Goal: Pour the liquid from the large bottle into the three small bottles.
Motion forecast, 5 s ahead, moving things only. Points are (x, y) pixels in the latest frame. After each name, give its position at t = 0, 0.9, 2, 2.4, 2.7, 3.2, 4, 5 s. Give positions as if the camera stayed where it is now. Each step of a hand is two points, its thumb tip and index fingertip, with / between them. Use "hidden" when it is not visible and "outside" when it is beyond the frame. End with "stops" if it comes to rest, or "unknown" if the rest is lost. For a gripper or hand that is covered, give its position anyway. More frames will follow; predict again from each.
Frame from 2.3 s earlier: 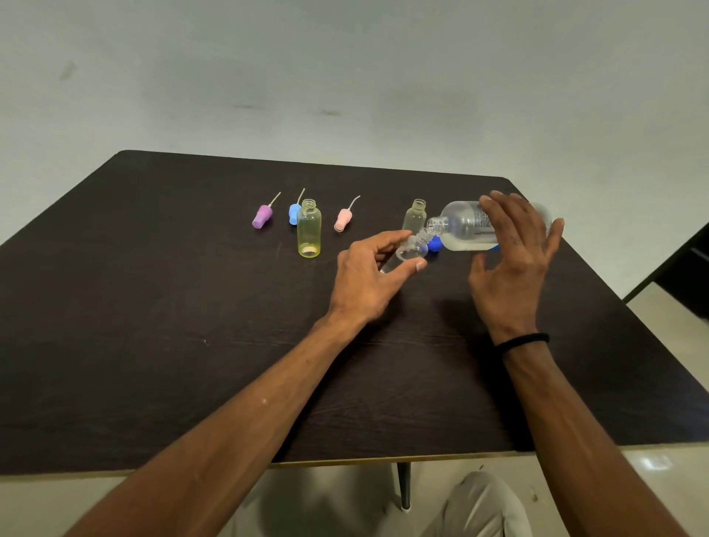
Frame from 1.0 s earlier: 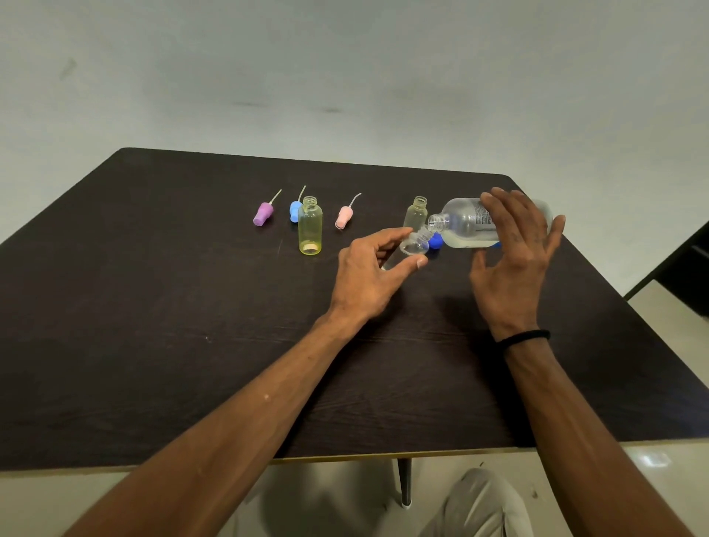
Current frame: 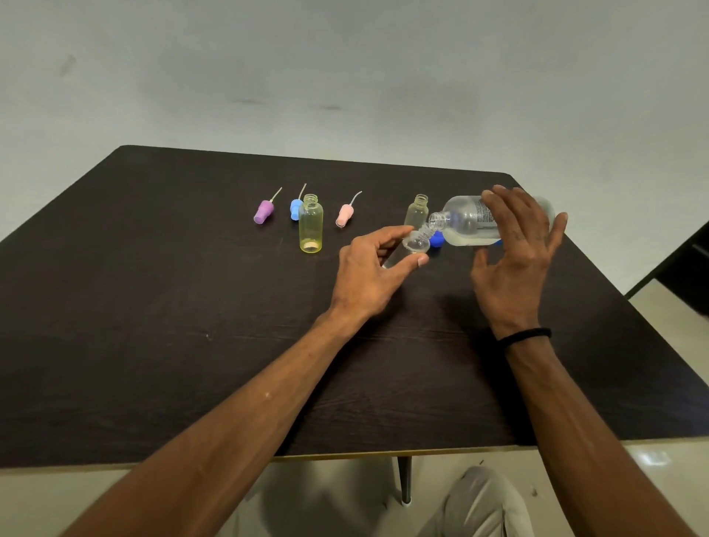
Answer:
large clear renu bottle with blue label: (489, 220) (490, 221) (474, 231) (470, 230) (470, 230) (472, 229) (481, 244) (464, 238)
small clear bottle: (409, 247) (409, 247) (396, 229) (382, 225) (387, 220) stops
small yellow bottle: (311, 225) (311, 225) (311, 225) (311, 225) (311, 225) (310, 227) (398, 252) (388, 253)
left hand: (425, 257)/(412, 227) (426, 259)/(411, 228) (410, 238)/(393, 211) (397, 229)/(380, 209) (400, 224)/(382, 202) (335, 241)/(316, 236) (407, 266)/(392, 234) (396, 266)/(381, 229)
right hand: (490, 250)/(492, 194) (492, 248)/(493, 193) (452, 249)/(495, 208) (448, 248)/(492, 208) (447, 250)/(492, 209) (447, 245)/(493, 208) (460, 268)/(500, 216) (452, 265)/(478, 212)

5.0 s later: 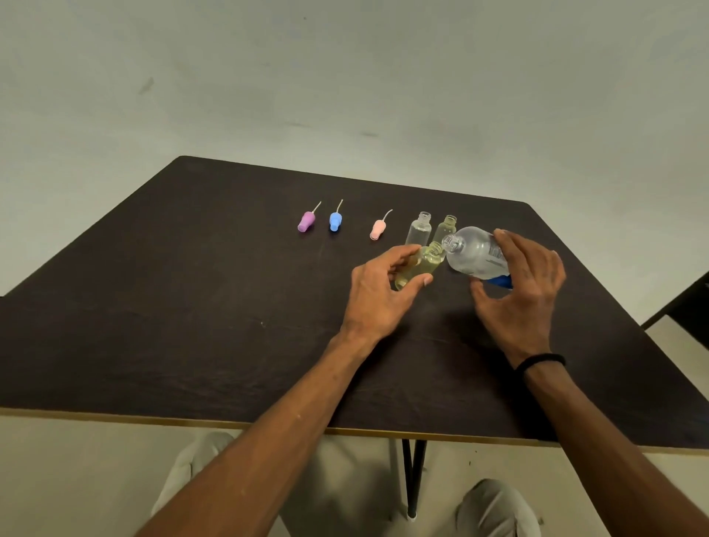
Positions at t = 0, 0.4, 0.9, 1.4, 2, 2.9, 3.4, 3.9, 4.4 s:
left hand: (429, 276)/(417, 243) (431, 281)/(418, 248) (431, 286)/(421, 254) stops
right hand: (476, 280)/(503, 234) (481, 281)/(505, 233) (482, 284)/(504, 234) (488, 283)/(504, 234) (494, 280)/(504, 231) (499, 280)/(504, 230) stops

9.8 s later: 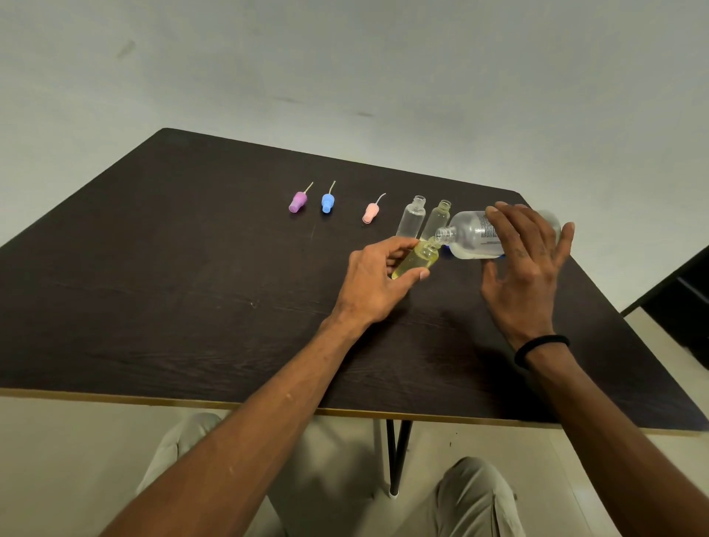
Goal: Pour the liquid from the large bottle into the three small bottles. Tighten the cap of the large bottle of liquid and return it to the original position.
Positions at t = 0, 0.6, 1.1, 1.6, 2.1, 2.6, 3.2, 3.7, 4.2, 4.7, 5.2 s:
large clear renu bottle with blue label: (491, 235) (490, 236) (468, 251) (486, 235) (502, 231) (495, 232) (499, 233) (505, 236) (454, 238) (434, 232) (435, 240)
small yellow bottle: (418, 258) (417, 258) (415, 257) (394, 237) (388, 228) (385, 222) stops
dark blue bottle cap: (445, 251) (445, 251) (445, 251) (445, 251) (445, 251) (445, 251) (445, 251) (445, 251) (445, 251) (445, 251) (457, 238)
left hand: (425, 270)/(417, 237) (424, 271)/(416, 236) (425, 266)/(416, 235) (405, 246)/(390, 221) (401, 237)/(384, 213) (398, 226)/(377, 204) (429, 237)/(418, 241) (429, 228)/(420, 252) (462, 271)/(444, 218) (444, 252)/(422, 218) (445, 245)/(430, 226)
right hand: (497, 257)/(499, 209) (492, 259)/(498, 211) (456, 272)/(486, 228) (462, 241)/(510, 216) (480, 228)/(524, 215) (475, 233)/(516, 220) (485, 226)/(520, 219) (488, 231)/(530, 223) (457, 236)/(466, 221) (463, 241)/(477, 223) (454, 235)/(460, 239)

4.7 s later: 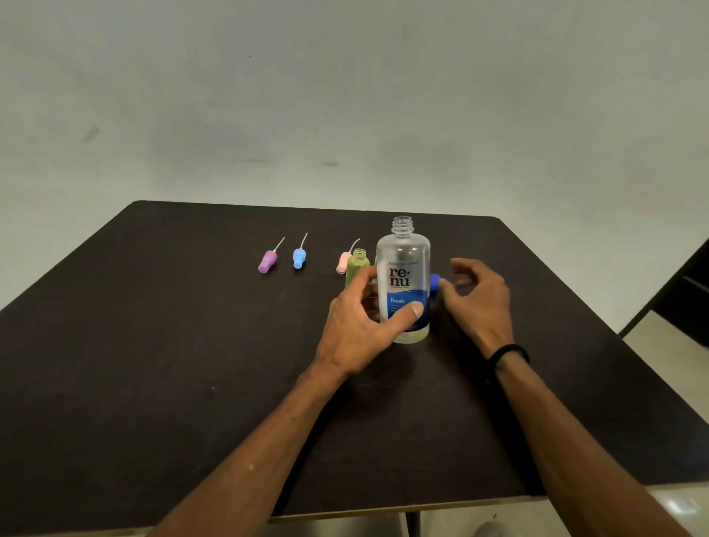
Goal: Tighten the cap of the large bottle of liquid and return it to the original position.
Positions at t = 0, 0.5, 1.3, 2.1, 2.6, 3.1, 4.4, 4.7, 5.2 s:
large clear renu bottle with blue label: (403, 283) (404, 293) (421, 302) stops
dark blue bottle cap: (435, 282) (440, 274) (449, 239) (432, 245) (430, 249) (430, 248) (429, 248) (434, 249) (431, 253)
left hand: (416, 305)/(390, 269) (414, 300)/(399, 278) (435, 327)/(407, 284) stops
right hand: (441, 282)/(453, 262) (431, 277)/(438, 280) (460, 242)/(455, 218) (443, 243)/(444, 237) (441, 248)/(444, 238) (435, 255)/(440, 238) (432, 258)/(436, 238) (420, 257)/(440, 241) (446, 255)/(435, 236)

